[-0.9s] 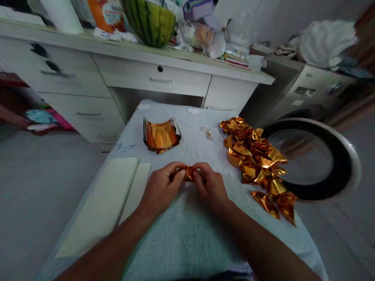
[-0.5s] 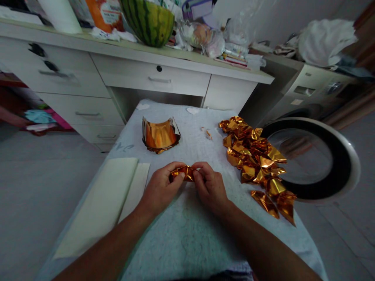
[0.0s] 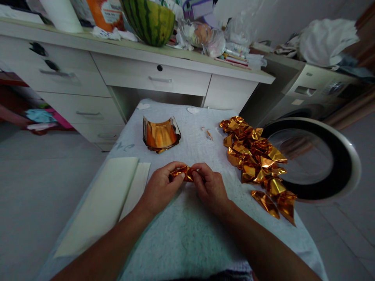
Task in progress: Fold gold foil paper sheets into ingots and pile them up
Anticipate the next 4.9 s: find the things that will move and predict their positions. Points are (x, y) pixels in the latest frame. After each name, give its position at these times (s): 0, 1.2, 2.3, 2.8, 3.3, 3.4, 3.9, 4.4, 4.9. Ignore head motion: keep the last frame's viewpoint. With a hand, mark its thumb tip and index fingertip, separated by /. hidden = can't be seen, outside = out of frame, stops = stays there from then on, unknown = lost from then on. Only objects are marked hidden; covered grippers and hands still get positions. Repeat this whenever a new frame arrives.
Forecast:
left hand: (185, 173)/(189, 170) (177, 164)/(182, 171) (185, 174)/(192, 173) (185, 172)/(193, 171) (186, 174)/(193, 177) (186, 174)/(192, 176) (184, 174)/(191, 172) stops
right hand: (195, 174)/(190, 172) (190, 184)/(189, 169) (195, 172)/(193, 176) (195, 172)/(193, 174) (195, 172)/(193, 174) (194, 171)/(192, 174) (195, 172)/(192, 174) (192, 175)/(189, 173) (194, 173)/(191, 170)

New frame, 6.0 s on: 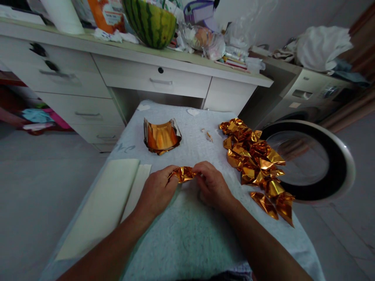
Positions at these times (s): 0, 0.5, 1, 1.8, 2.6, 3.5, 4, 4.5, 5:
gold foil ingot: (185, 174) (196, 157) (261, 150) hidden hidden hidden hidden hidden hidden
gold foil paper sheet: (161, 137) (161, 137) (161, 137) (161, 137) (161, 137) (163, 136) (176, 156) (190, 168) (190, 172)
left hand: (177, 175)/(185, 173) (180, 168)/(178, 157) (183, 173)/(183, 165) (184, 174)/(185, 171) (176, 168)/(179, 165) (162, 162)/(160, 157) (154, 159)/(150, 155) (175, 167)/(175, 160) (176, 167)/(176, 165)
right hand: (199, 178)/(191, 174) (209, 166)/(204, 166) (270, 155)/(265, 152) (274, 156)/(270, 153) (183, 152)/(186, 155) (180, 143)/(178, 147) (198, 153)/(198, 157) (206, 157)/(208, 164) (209, 165)/(206, 161)

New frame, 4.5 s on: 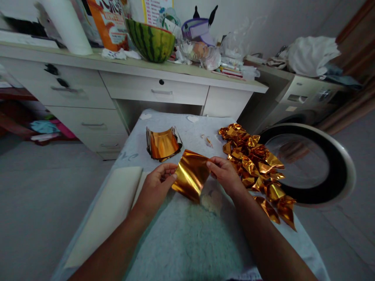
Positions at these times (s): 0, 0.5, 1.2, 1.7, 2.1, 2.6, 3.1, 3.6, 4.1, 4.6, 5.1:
gold foil paper sheet: (191, 174) (191, 178) (198, 180) (194, 184) (194, 185) (194, 187) (197, 184) stops
left hand: (177, 174)/(176, 167) (177, 174)/(177, 172) (180, 189)/(189, 182) (187, 191)/(190, 182) (183, 185)/(185, 179) (182, 185)/(183, 180) (185, 185)/(187, 173) (185, 180)/(186, 184) (184, 179)/(185, 184) stops
right hand: (206, 163)/(208, 169) (209, 170)/(206, 167) (210, 187)/(205, 178) (203, 181)/(204, 181) (203, 185)/(200, 169) (203, 183)/(200, 172) (201, 178)/(203, 170) (202, 172)/(204, 174) stops

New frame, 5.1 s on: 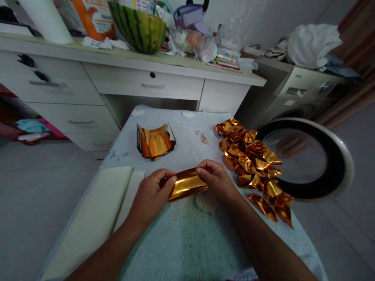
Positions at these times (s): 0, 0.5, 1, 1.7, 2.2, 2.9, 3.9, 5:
gold foil paper sheet: (187, 184) (186, 185) (184, 187) (183, 187) (186, 188) (188, 186) (191, 193) (179, 187)
left hand: (176, 177)/(176, 181) (173, 178)/(174, 184) (171, 183)/(171, 186) (176, 185)/(179, 191) (182, 191)/(188, 182) (182, 193)/(193, 183) (183, 193)/(192, 184) (171, 211)/(182, 194)
right hand: (196, 170)/(198, 173) (196, 171)/(197, 176) (196, 175)/(195, 179) (195, 175)/(195, 178) (194, 175)/(196, 178) (195, 174)/(197, 177) (192, 178)/(186, 181) (184, 188)/(185, 185)

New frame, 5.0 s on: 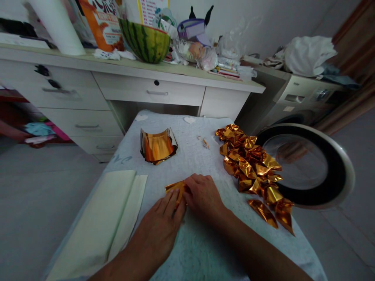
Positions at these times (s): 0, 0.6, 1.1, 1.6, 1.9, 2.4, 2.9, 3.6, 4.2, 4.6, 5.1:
left hand: (172, 216)/(183, 198) (170, 230)/(176, 214) (163, 229)/(174, 219) (159, 229)/(173, 219) (167, 214)/(177, 213) (177, 202)/(182, 199) (176, 204)/(185, 198) (184, 205)/(186, 199) (180, 204)/(185, 205) (181, 201)/(184, 204) (179, 199)/(180, 204)
right hand: (185, 192)/(186, 189) (180, 197)/(184, 191) (171, 206)/(184, 192) (176, 206)/(184, 188) (181, 205)/(184, 187) (181, 206)/(185, 186) (194, 201)/(197, 172) (199, 187)/(195, 173) (196, 185)/(193, 173) (192, 207)/(191, 195) (193, 197)/(194, 198)

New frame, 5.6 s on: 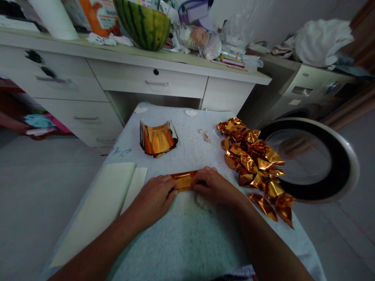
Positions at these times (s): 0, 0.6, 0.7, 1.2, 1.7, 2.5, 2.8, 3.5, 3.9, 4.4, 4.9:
left hand: (175, 189)/(176, 196) (175, 186)/(175, 191) (175, 186)/(173, 190) (173, 188)/(169, 191) (172, 188)/(170, 192) (172, 188)/(170, 192) (172, 188)/(168, 191) (166, 189)/(167, 192) stops
right hand: (194, 186)/(194, 188) (195, 183)/(200, 186) (196, 183)/(200, 186) (197, 184)/(200, 187) (196, 184)/(201, 186) (194, 184)/(188, 189) (183, 186)/(187, 187) (176, 190)/(185, 183) (174, 189)/(185, 182) (181, 188)/(191, 179) (194, 185)/(203, 171)

